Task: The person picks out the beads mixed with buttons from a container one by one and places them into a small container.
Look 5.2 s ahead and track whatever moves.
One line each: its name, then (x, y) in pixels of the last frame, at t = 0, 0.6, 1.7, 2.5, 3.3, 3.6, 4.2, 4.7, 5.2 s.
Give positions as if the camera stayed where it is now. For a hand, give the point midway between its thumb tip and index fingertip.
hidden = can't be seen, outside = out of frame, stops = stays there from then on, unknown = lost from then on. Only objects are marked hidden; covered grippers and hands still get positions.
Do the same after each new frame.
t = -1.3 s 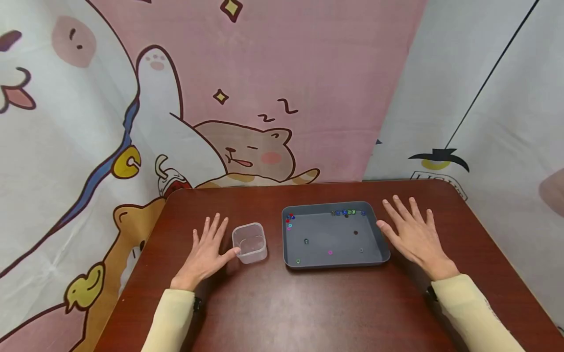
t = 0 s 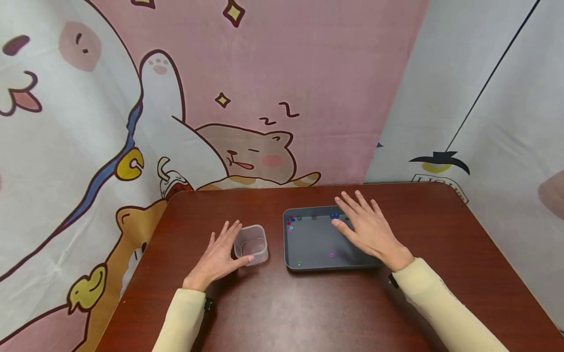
right hand: (341, 212) (309, 220) (297, 224) (295, 223) (296, 227) (295, 227) (296, 227) (295, 222) (287, 223)

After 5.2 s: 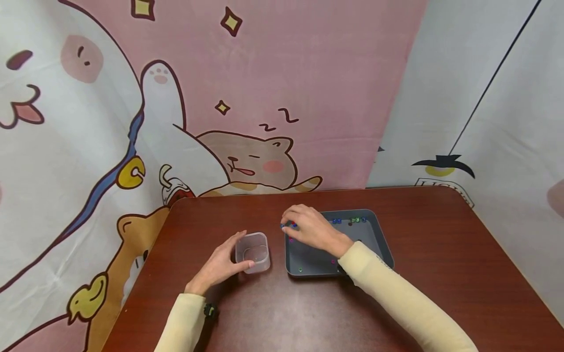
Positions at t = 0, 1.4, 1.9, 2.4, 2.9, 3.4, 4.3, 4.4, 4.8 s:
blue bead: (283, 226) (265, 245) (254, 249) stops
right hand: (288, 229) (270, 248) (272, 244) (285, 233) (301, 227) stops

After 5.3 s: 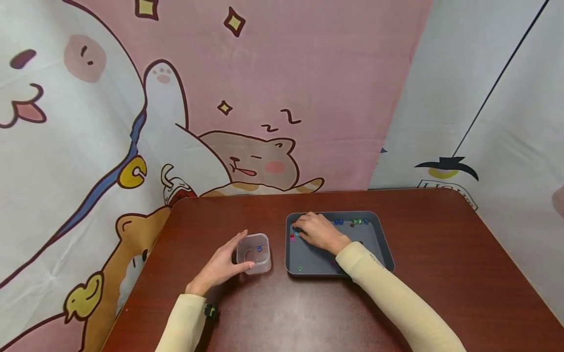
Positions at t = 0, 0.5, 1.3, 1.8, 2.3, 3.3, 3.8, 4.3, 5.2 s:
dark green bead: hidden (297, 229) (296, 228) (293, 221) (285, 227) (267, 244) (266, 247) (264, 248) (254, 249)
right hand: (301, 231) (300, 233) (301, 230) (298, 224) (290, 230) (272, 246) (272, 250) (270, 251) (280, 239)

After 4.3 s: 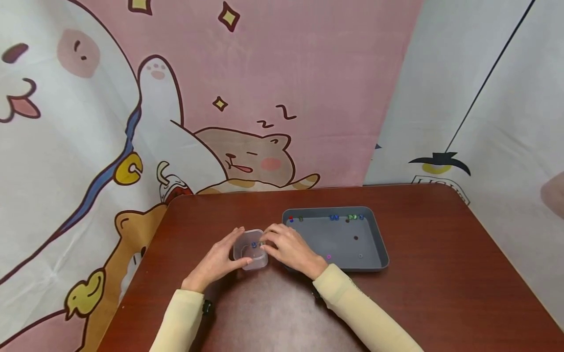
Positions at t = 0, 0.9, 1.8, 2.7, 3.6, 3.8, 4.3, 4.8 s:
right hand: (266, 246) (276, 235) (306, 217) (306, 219) (304, 221) (304, 222) stops

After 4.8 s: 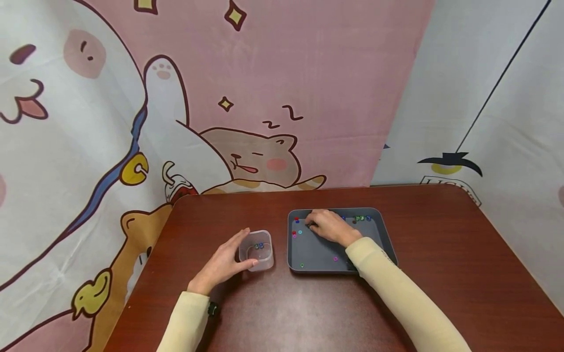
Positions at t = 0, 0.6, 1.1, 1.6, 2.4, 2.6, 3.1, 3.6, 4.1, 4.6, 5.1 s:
dark brown bead: (308, 225) (307, 218) (300, 216) (292, 219) (271, 234) (268, 237) (264, 241) (264, 243) stops
right hand: (314, 226) (314, 220) (307, 218) (298, 222) (278, 236) (274, 239) (270, 244) (269, 246) (275, 243) (301, 234) (331, 226)

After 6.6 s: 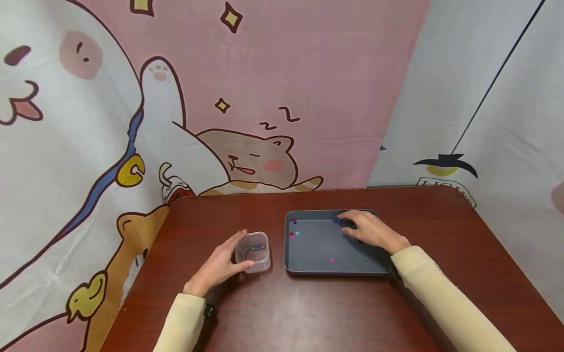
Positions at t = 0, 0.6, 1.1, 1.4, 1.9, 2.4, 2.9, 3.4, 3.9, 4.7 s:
blue bead: (340, 221) (340, 223) (341, 226) (341, 230) (342, 230) (342, 228) (338, 228) (328, 231) (314, 235) (274, 242)
right hand: (347, 223) (347, 227) (346, 229) (346, 231) (348, 230) (349, 229) (344, 230) (334, 234) (321, 237) (280, 244)

